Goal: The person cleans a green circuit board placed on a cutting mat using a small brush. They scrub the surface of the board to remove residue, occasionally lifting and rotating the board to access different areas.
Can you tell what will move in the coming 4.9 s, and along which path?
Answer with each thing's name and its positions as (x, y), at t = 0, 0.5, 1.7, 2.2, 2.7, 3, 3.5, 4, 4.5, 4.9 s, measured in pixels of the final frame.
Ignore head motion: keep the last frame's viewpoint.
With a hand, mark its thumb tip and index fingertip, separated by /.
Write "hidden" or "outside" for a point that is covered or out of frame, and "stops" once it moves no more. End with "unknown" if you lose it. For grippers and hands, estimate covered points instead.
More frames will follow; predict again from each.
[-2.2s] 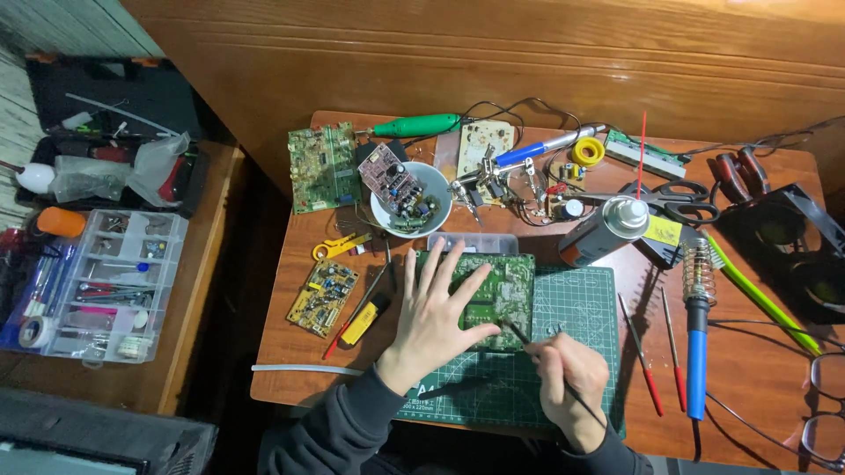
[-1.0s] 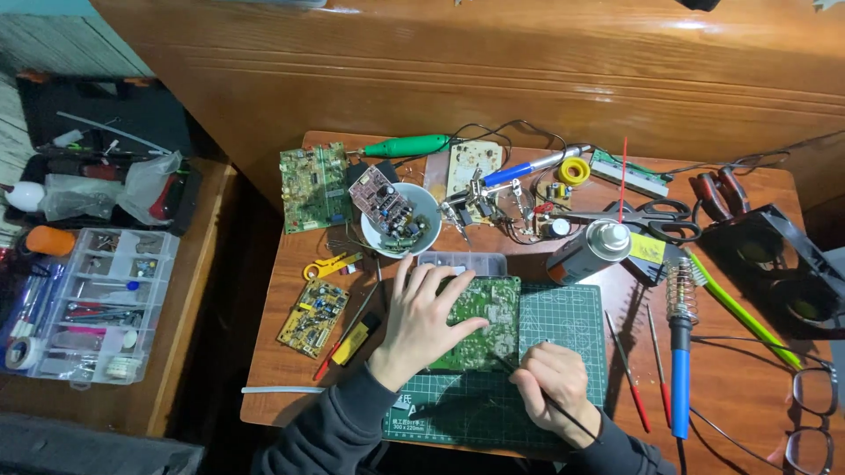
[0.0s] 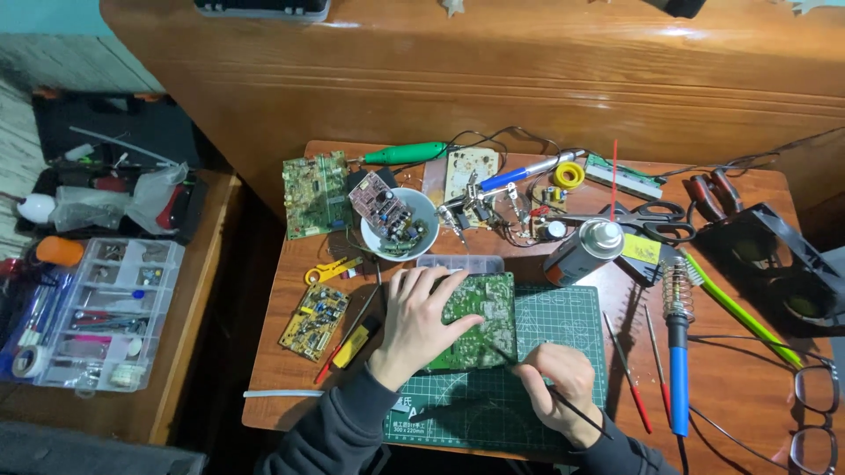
right hand: (519, 361)/(523, 383) (509, 359)/(514, 370) (518, 362)/(516, 387) (519, 356)/(516, 382) (521, 355)/(516, 367) (520, 355)/(517, 371) (513, 361)/(531, 381) (517, 365)/(525, 380) (503, 370)/(512, 379) (504, 376)/(518, 388)

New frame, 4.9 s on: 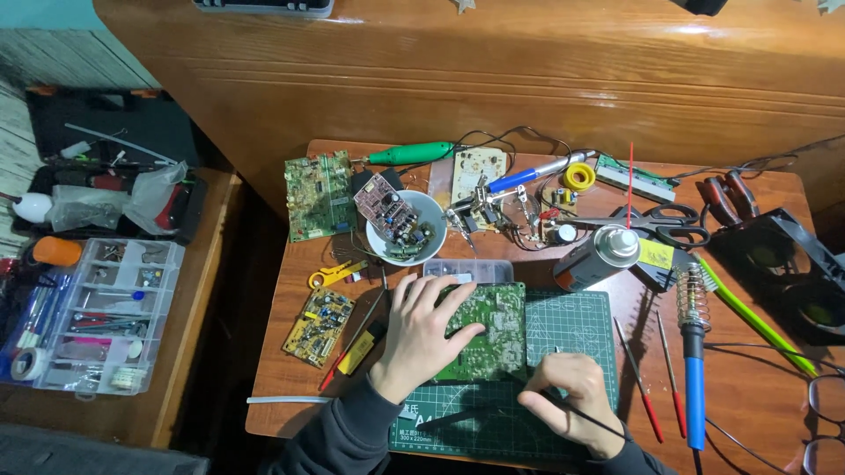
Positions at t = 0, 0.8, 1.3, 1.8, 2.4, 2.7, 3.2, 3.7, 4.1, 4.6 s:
small thin black brush: (565, 405) (553, 393) (562, 401) (560, 415) (554, 411) (562, 405) (551, 403) (548, 401) (540, 409) (548, 419)
left hand: (482, 325)/(471, 285) (482, 327)/(471, 286) (482, 327)/(471, 286) (483, 327)/(472, 288) (483, 329)/(469, 286) (481, 330)/(467, 283) (478, 329)/(464, 285) (480, 329)/(467, 287) (473, 341)/(464, 291) (465, 377)/(444, 325)
right hand: (516, 390)/(529, 401) (518, 383)/(519, 385) (518, 388)/(527, 400) (510, 397)/(518, 402) (507, 396)/(515, 401) (530, 379)/(520, 406) (520, 384)/(511, 395) (518, 388)/(510, 393) (518, 405)/(503, 392) (531, 399)/(511, 400)

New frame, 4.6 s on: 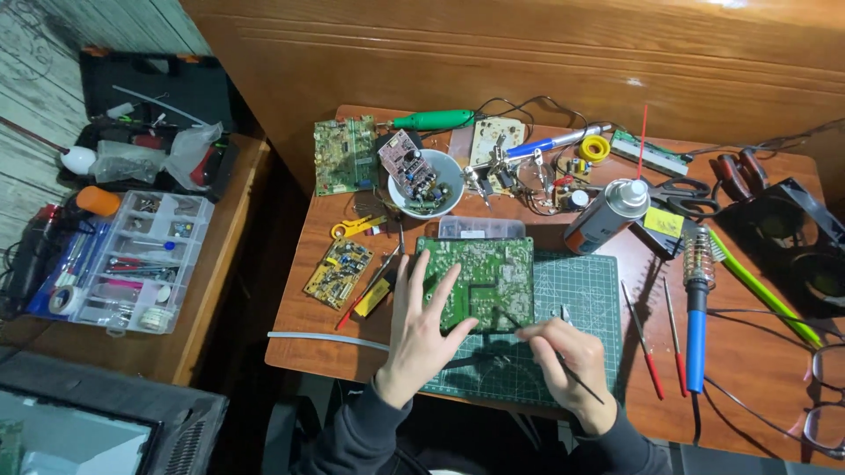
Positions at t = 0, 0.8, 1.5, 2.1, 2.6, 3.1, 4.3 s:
small thin black brush: (552, 354) (555, 363) (556, 376) (563, 378) (564, 371) (562, 375) (575, 373)
left hand: (474, 320)/(457, 266) (474, 329)/(448, 274) (471, 331)/(450, 281) stops
right hand: (536, 333)/(517, 338) (545, 338)/(524, 351) (538, 344)/(522, 361) (551, 347)/(529, 364) (565, 339)/(533, 355) (544, 343)/(521, 360) (572, 345)/(541, 352)

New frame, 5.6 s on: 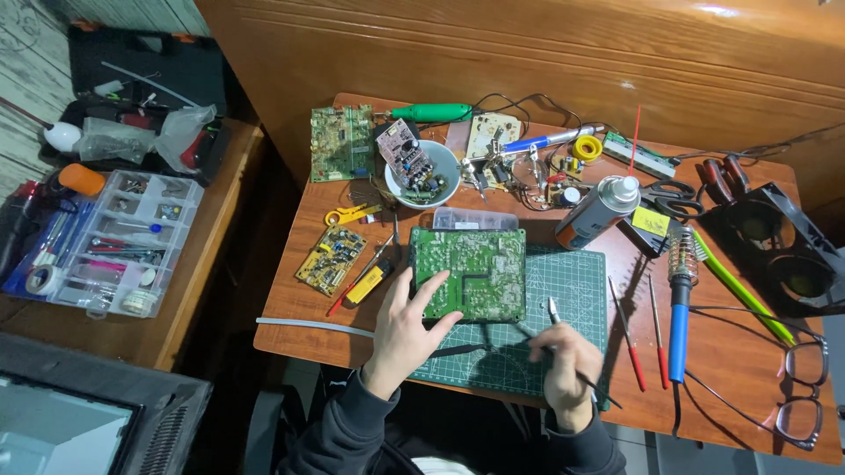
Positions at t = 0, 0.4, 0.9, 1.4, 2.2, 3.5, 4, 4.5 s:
right hand: (571, 342)/(531, 347) (554, 335)/(523, 345) (571, 338)/(536, 347) (548, 330)/(525, 349) stops

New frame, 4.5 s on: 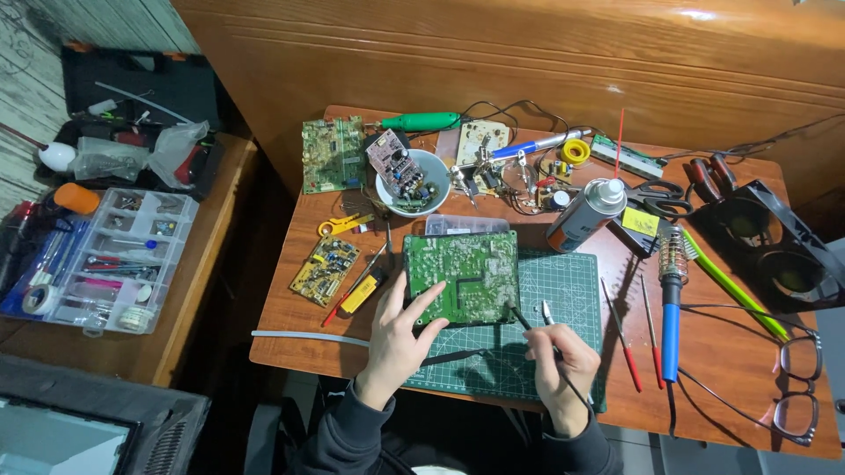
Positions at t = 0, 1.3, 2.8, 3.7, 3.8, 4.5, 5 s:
right hand: (537, 329)/(524, 342) (548, 331)/(531, 360) (551, 337)/(523, 358) (543, 330)/(519, 352) (550, 332)/(524, 353) (550, 336)/(526, 346) (565, 336)/(532, 352)

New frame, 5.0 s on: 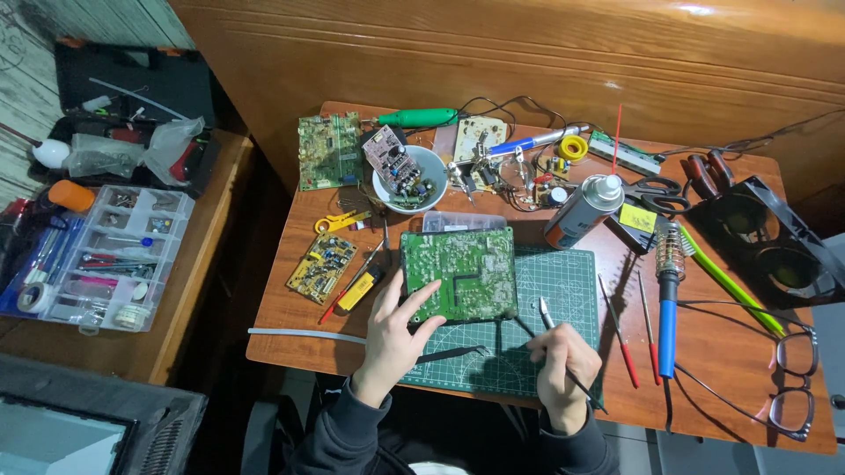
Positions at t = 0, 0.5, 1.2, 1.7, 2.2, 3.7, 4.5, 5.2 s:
right hand: (562, 333)/(530, 349) (554, 331)/(527, 355) (558, 329)/(529, 348) (555, 330)/(529, 356) (539, 329)/(525, 358) (559, 333)/(529, 356) (535, 331)/(520, 354) (527, 333)/(519, 356)

